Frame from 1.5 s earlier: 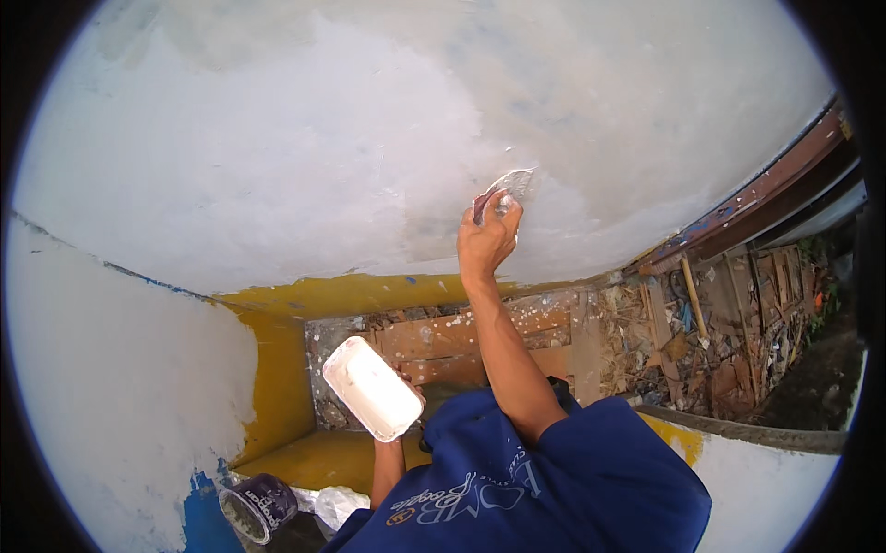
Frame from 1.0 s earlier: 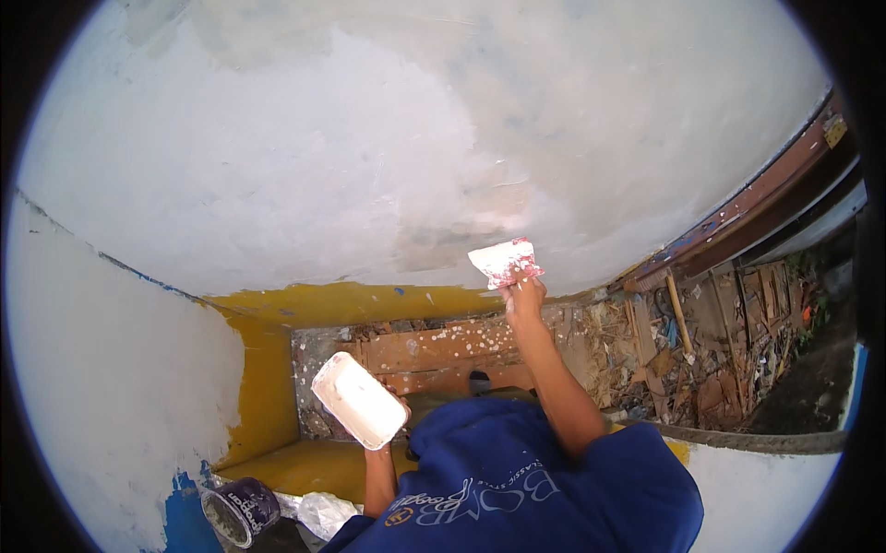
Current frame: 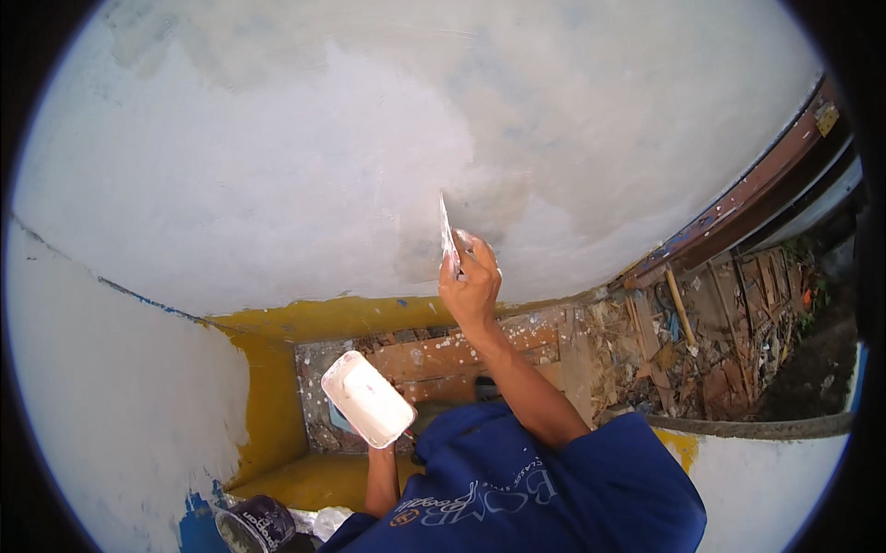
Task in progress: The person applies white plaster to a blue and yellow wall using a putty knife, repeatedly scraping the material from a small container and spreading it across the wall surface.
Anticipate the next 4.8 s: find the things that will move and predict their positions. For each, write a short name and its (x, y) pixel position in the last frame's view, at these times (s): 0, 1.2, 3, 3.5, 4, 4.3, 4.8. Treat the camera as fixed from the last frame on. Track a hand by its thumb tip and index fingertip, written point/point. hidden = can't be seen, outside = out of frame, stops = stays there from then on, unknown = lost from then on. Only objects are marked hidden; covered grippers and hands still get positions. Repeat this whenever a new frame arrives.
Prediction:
red putty knife coated in white plaster: (448, 235) (484, 200) (529, 190) (477, 265) (483, 290) (449, 301) (450, 274)
white rectangular plaster container: (368, 400) (373, 396) (372, 406) (374, 409) (375, 410) (374, 420) (371, 418)
left hand: (359, 398)/(373, 389) (360, 398)/(371, 385) (363, 402)/(378, 392) (365, 406)/(381, 395) (365, 407)/(381, 395) (359, 423)/(380, 400) (348, 431)/(378, 397)
right hand: (451, 255)/(457, 235) (482, 237)/(475, 206) (551, 199)/(542, 191) (482, 271)/(482, 266) (494, 297)/(491, 288) (451, 306)/(450, 302) (456, 274)/(456, 271)

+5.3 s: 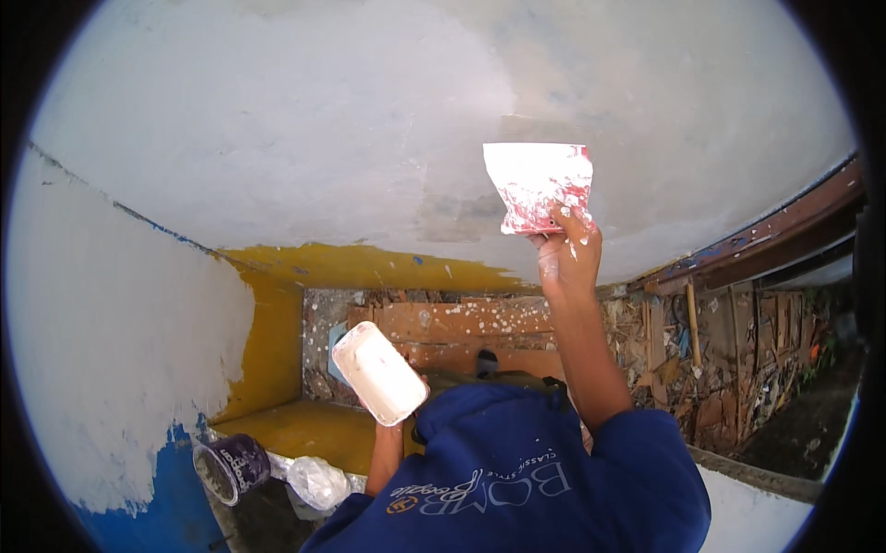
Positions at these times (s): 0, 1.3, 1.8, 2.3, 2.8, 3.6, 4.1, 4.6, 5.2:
red putty knife coated in white plaster: (541, 184) (510, 217) (494, 205) (497, 235) (490, 257) (482, 229) (488, 241) (514, 249) (511, 210)
left hand: (366, 369)/(386, 359) (366, 372)/(384, 361) (364, 369)/(386, 360) (368, 370)/(387, 359) (366, 368)/(389, 360) (354, 385)/(384, 353) (353, 383)/(378, 351) (357, 394)/(381, 355) (359, 383)/(377, 353)
right hand: (552, 207)/(547, 194) (520, 230)/(519, 225) (513, 208)/(513, 208) (505, 239)/(504, 238) (498, 261)/(498, 256) (489, 231)/(488, 230) (495, 240)/(495, 240) (523, 258)/(523, 253) (524, 221)/(519, 215)

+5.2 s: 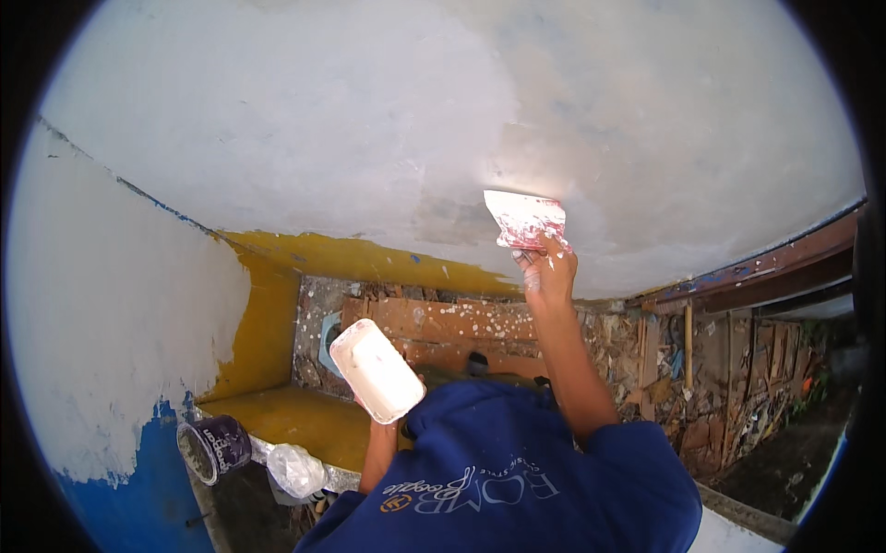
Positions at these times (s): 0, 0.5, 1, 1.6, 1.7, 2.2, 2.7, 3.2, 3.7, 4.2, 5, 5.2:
red putty knife coated in white plaster: (529, 220) (517, 207) (509, 234) (493, 230) (498, 209) (499, 240) (507, 244) (540, 197) (542, 185) (528, 245) (526, 231) (568, 202)
right hand: (541, 232)/(536, 225) (542, 207)/(541, 206) (515, 241)/(518, 241) (501, 230)/(498, 230) (517, 212)/(513, 209) (509, 243)/(507, 242) (519, 252)/(516, 247) (564, 211)/(554, 203) (577, 181)/(571, 181) (537, 252)/(532, 248) (538, 241)/(532, 236) (581, 229)/(572, 215)

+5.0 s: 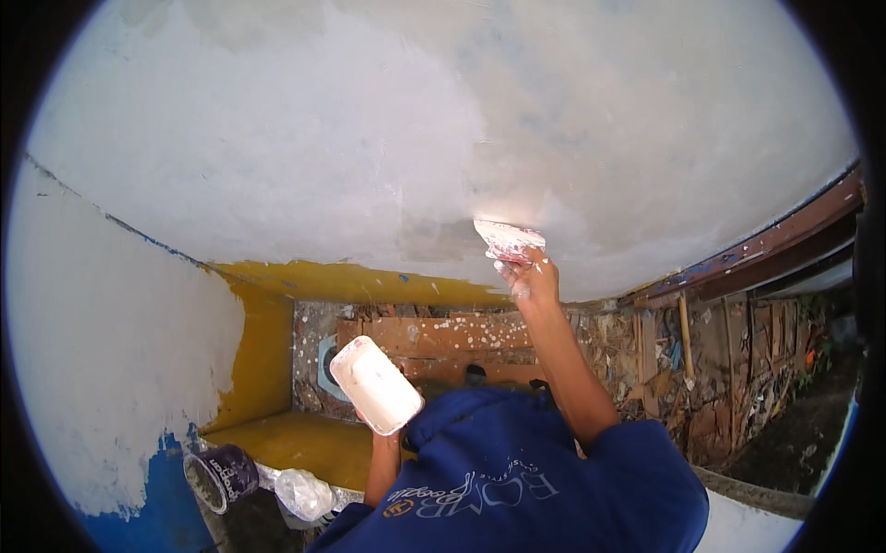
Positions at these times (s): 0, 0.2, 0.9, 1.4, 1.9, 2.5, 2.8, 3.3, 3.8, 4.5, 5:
red putty knife coated in white plaster: (511, 239) (549, 207) (529, 243) (517, 245) (517, 235) (506, 204) (545, 240) (538, 203) (522, 204) (487, 237) (516, 259)
right hand: (524, 248)/(517, 244) (564, 231)/(554, 219) (545, 255)/(536, 241) (532, 256)/(526, 245) (532, 248)/(525, 241) (535, 203)/(523, 198) (561, 254)/(553, 243) (550, 224)/(541, 215) (537, 219)/(525, 209) (501, 240)/(494, 237) (527, 260)/(522, 256)

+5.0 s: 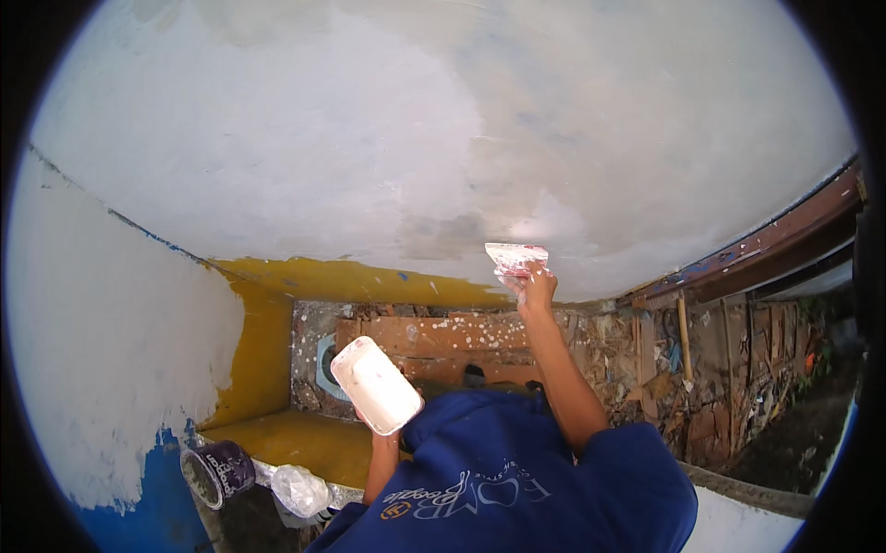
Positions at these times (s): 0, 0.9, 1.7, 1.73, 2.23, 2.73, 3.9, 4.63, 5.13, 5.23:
red putty knife coated in white plaster: (518, 260) (443, 319) (412, 349) (412, 349) (432, 333) (449, 276) (442, 243) (464, 246) (426, 240) (432, 218)
white rectangular plaster container: (377, 386) (409, 349) (420, 352) (421, 350) (425, 347) (397, 361) (335, 353) stops
left hand: (351, 391)/(371, 365) (376, 355)/(395, 329) (386, 361)/(406, 335) (386, 360)/(406, 335) (389, 354)/(412, 330) (364, 369)/(383, 344) (305, 356)/(327, 333) stops
right hand: (529, 261)/(523, 257) (451, 332)/(459, 321) (421, 360)/(427, 349) (421, 359)/(427, 348) (434, 345)/(433, 337) (470, 280)/(462, 270) (452, 253)/(452, 249) (473, 254)/(470, 250) (447, 244)/(442, 241) (451, 225)/(446, 221)

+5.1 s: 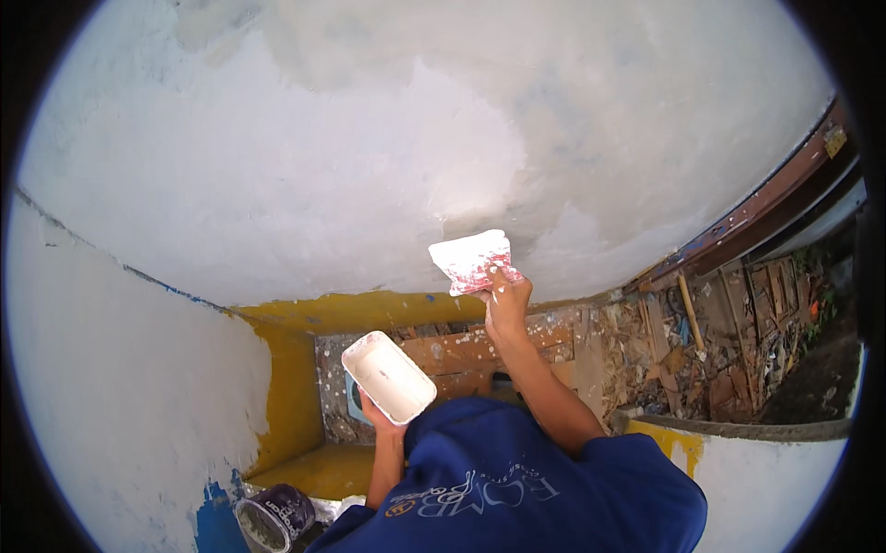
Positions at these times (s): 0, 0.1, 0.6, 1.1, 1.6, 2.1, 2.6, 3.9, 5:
red putty knife coated in white plaster: (472, 260) (476, 240) (522, 237) (501, 178) (487, 137) (513, 242) (528, 178) (492, 212) (501, 271)
white rectangular plaster container: (389, 377) (387, 377) (394, 380) (393, 382) (392, 376) (391, 378) (385, 379) (384, 392) (378, 395)
left hand: (359, 384)/(378, 361) (359, 383)/(378, 362) (365, 387)/(382, 364) (366, 391)/(381, 368) (365, 386)/(381, 364) (364, 388)/(381, 366) (360, 389)/(376, 367) (359, 399)/(376, 373) (356, 403)/(369, 379)
right hand: (492, 261)/(486, 259) (494, 243)/(487, 241) (537, 249)/(531, 238) (516, 190)/(506, 189) (526, 126)/(515, 129) (531, 249)/(525, 244) (550, 182)/(538, 178) (511, 220)/(503, 214) (512, 273)/(508, 269)

